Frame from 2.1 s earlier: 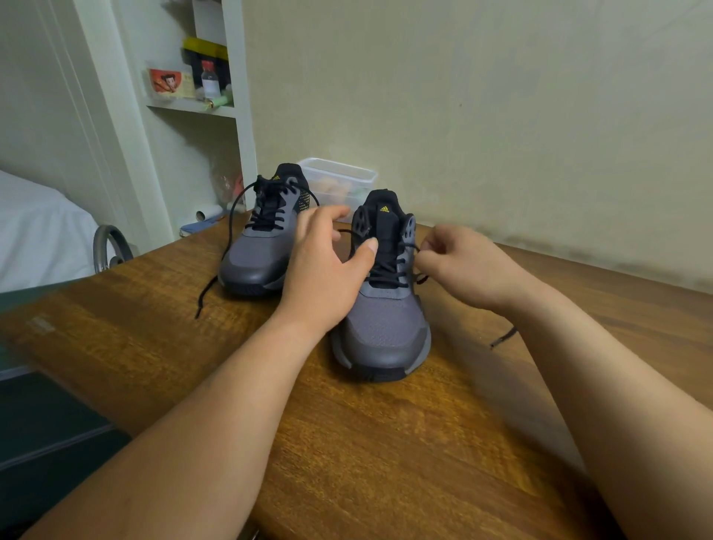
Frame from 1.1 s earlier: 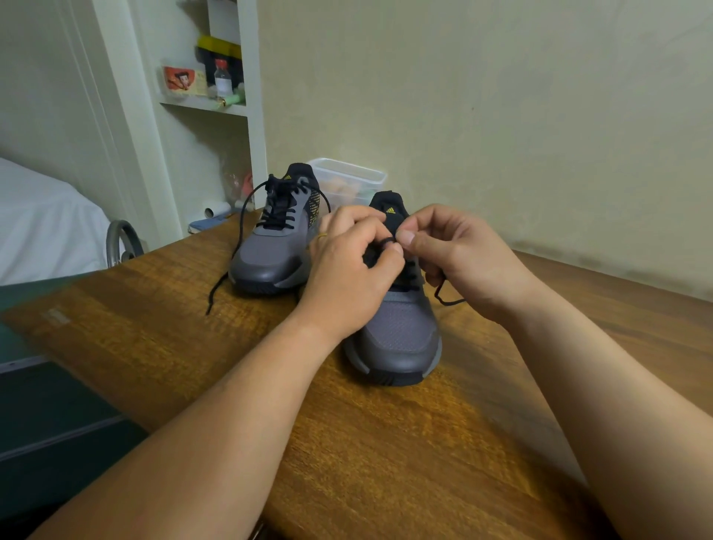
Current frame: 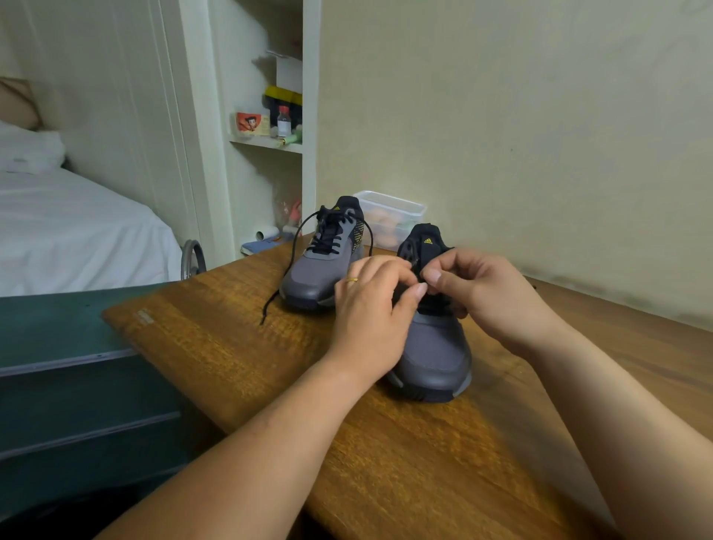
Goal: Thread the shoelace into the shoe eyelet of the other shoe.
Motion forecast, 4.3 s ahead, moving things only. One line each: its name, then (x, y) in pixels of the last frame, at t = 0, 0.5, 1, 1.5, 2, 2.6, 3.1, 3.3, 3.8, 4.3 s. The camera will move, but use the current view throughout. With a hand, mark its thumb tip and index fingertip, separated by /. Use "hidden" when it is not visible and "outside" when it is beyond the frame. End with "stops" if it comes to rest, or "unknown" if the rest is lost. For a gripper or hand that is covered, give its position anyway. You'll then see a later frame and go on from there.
black shoelace: (430, 294) (430, 296) (428, 296) (426, 297) (433, 286) (444, 294) (442, 296) (444, 297) (443, 286) (436, 289)
left hand: (421, 287)/(417, 283) (418, 287)/(416, 282) (413, 282)/(413, 279) (413, 285)/(415, 284) (424, 245)/(428, 248) (438, 274)/(445, 279) (438, 276)/(448, 283) (438, 277)/(447, 283) (418, 269)/(432, 262) (400, 263)/(408, 249)
right hand: (430, 272)/(428, 282) (427, 274)/(426, 282) (427, 273)/(425, 282) (427, 269)/(426, 267) (449, 242)/(460, 263) (463, 267)/(460, 271) (462, 261)/(458, 270) (461, 267)/(456, 274) (496, 261)/(497, 261) (461, 275)/(470, 286)

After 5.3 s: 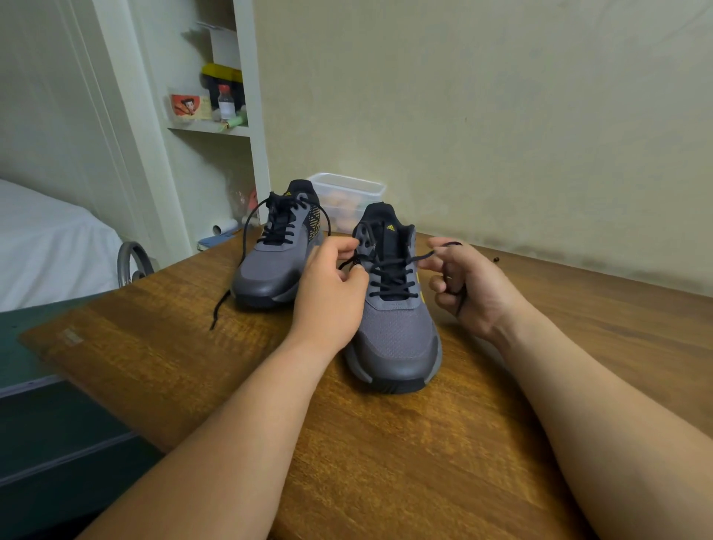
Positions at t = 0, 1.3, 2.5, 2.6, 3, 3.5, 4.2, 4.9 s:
black shoelace: (401, 268) (405, 269) (475, 281) (472, 275) (458, 277) (432, 281) (391, 276) (389, 279)
left hand: (359, 264)/(358, 236) (360, 264)/(359, 238) (458, 278)/(423, 294) (502, 321)/(453, 328) (456, 312)/(445, 323) (418, 252)/(415, 277) (383, 215)/(386, 208) (396, 231)/(397, 236)
right hand: (431, 255)/(426, 248) (440, 241)/(435, 252) (494, 247)/(449, 254) (500, 246)/(446, 248) (488, 248)/(438, 265) (463, 220)/(457, 241) (427, 221)/(419, 232) (422, 218)/(415, 233)

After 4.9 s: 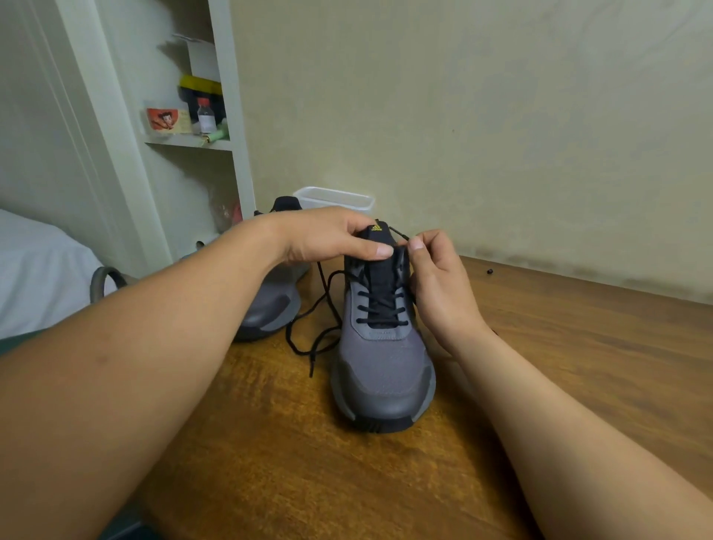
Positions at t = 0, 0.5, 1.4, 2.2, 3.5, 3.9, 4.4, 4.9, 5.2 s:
grey and black sneaker: (382, 332) (385, 332) (384, 332) (381, 331) (380, 330) (380, 331) (384, 332) (393, 337) (399, 336)
left hand: (389, 252)/(390, 256) (389, 230)/(386, 243) (391, 229)/(385, 249) (391, 228)/(388, 248) (389, 229)/(387, 247) (393, 230)/(385, 251) (363, 228)/(372, 216) (378, 281)/(375, 282) (374, 258)/(370, 267)
right hand: (415, 238)/(408, 253) (417, 238)/(406, 254) (411, 267)/(407, 271) (404, 269)/(400, 276) (399, 272)/(400, 278) (397, 266)/(394, 271) (418, 257)/(402, 238) (423, 258)/(401, 240) (428, 255)/(404, 239)

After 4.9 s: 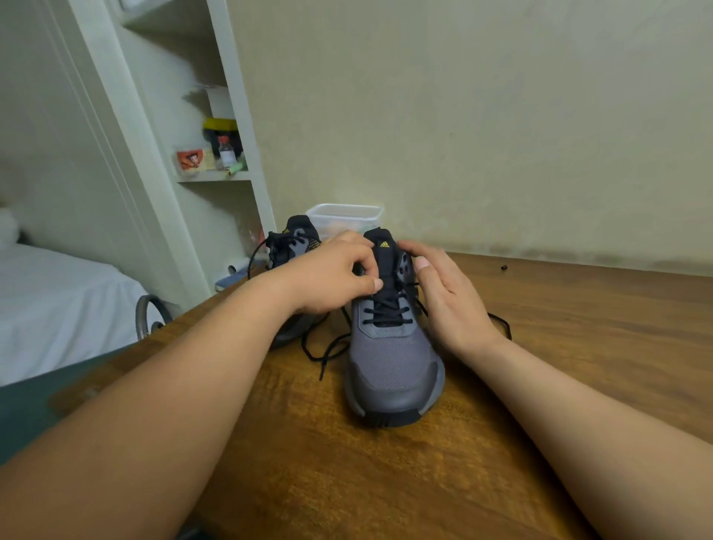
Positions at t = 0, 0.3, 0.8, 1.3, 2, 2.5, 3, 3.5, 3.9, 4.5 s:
grey and black sneaker: (390, 333) (400, 332) (390, 336) (391, 337) (395, 338) (388, 337) (389, 337) (345, 386) stops
black shoelace: (387, 301) (386, 296) (376, 290) (370, 287) (370, 288) (371, 291) (374, 297) (335, 319) (324, 314) (353, 312)
left hand: (382, 284)/(379, 285) (375, 262)/(372, 272) (325, 247)/(325, 264) (308, 249)/(307, 253) (303, 241)/(301, 256) (336, 265)/(327, 262) (347, 304)/(348, 307) (349, 266)/(355, 263) (320, 235)/(344, 219) (336, 263)/(345, 251)
right hand: (423, 258)/(401, 243) (426, 255)/(404, 242) (428, 251)/(403, 242) (437, 249)/(402, 238) (439, 247)/(401, 237) (438, 247)/(400, 238) (433, 250)/(402, 238) (371, 279)/(363, 309) (331, 323)/(328, 322) (354, 297)/(347, 323)

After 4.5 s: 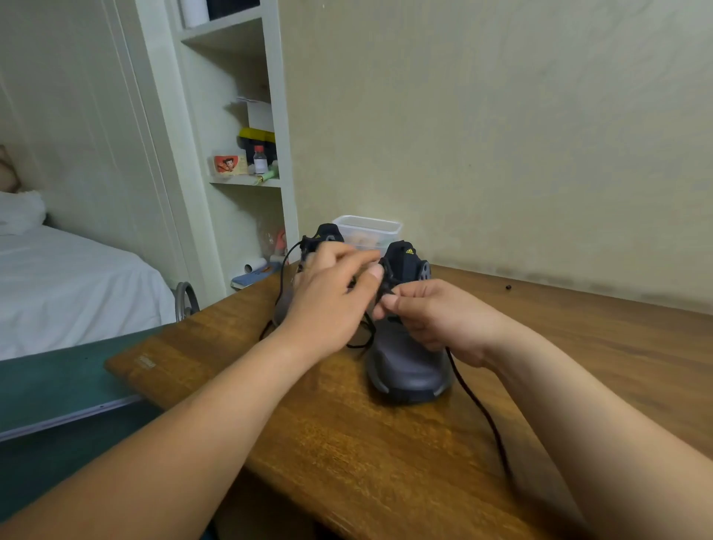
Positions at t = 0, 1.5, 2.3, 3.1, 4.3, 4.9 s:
grey and black sneaker: (403, 342) (403, 342) (397, 315) (404, 317) (407, 323) (404, 325)
black shoelace: (382, 308) (405, 310) (405, 298) stops
left hand: (375, 265)/(379, 257) (398, 305)/(395, 309) (386, 249)/(384, 269) (385, 275)/(388, 284) (393, 274)/(391, 281) (389, 271)/(389, 278)
right hand: (386, 295)/(378, 317) (406, 296)/(403, 298) (397, 258)/(411, 271) (405, 245)/(399, 257) (398, 246)/(399, 257) (393, 248)/(396, 261)

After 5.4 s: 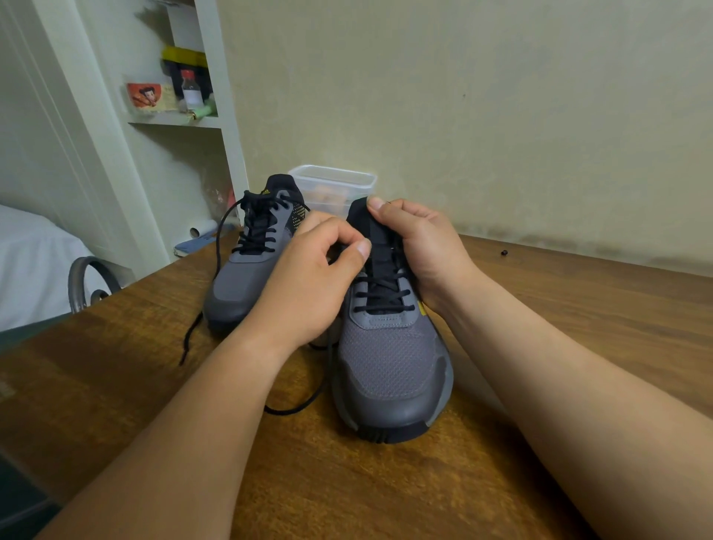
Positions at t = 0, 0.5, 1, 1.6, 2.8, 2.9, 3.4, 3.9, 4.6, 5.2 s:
black shoelace: (379, 282) (378, 283) (381, 281) (382, 282) (385, 283) (385, 279) (397, 273) (395, 285) (434, 263) (389, 284)
left hand: (363, 243)/(365, 251) (368, 251)/(366, 260) (369, 255)/(373, 262) (368, 252)/(368, 263) (325, 238)/(362, 255) (321, 235)/(360, 247) (330, 237)/(347, 219) (374, 256)/(361, 272) (464, 267)/(468, 297) (401, 225)/(391, 259)
right hand: (368, 207)/(373, 225) (378, 207)/(369, 220) (406, 252)/(393, 246) (394, 241)/(396, 251) (398, 261)/(420, 278) (412, 238)/(423, 258) (444, 200)/(455, 213) (397, 241)/(417, 279) (436, 226)/(445, 238) (409, 234)/(424, 276)

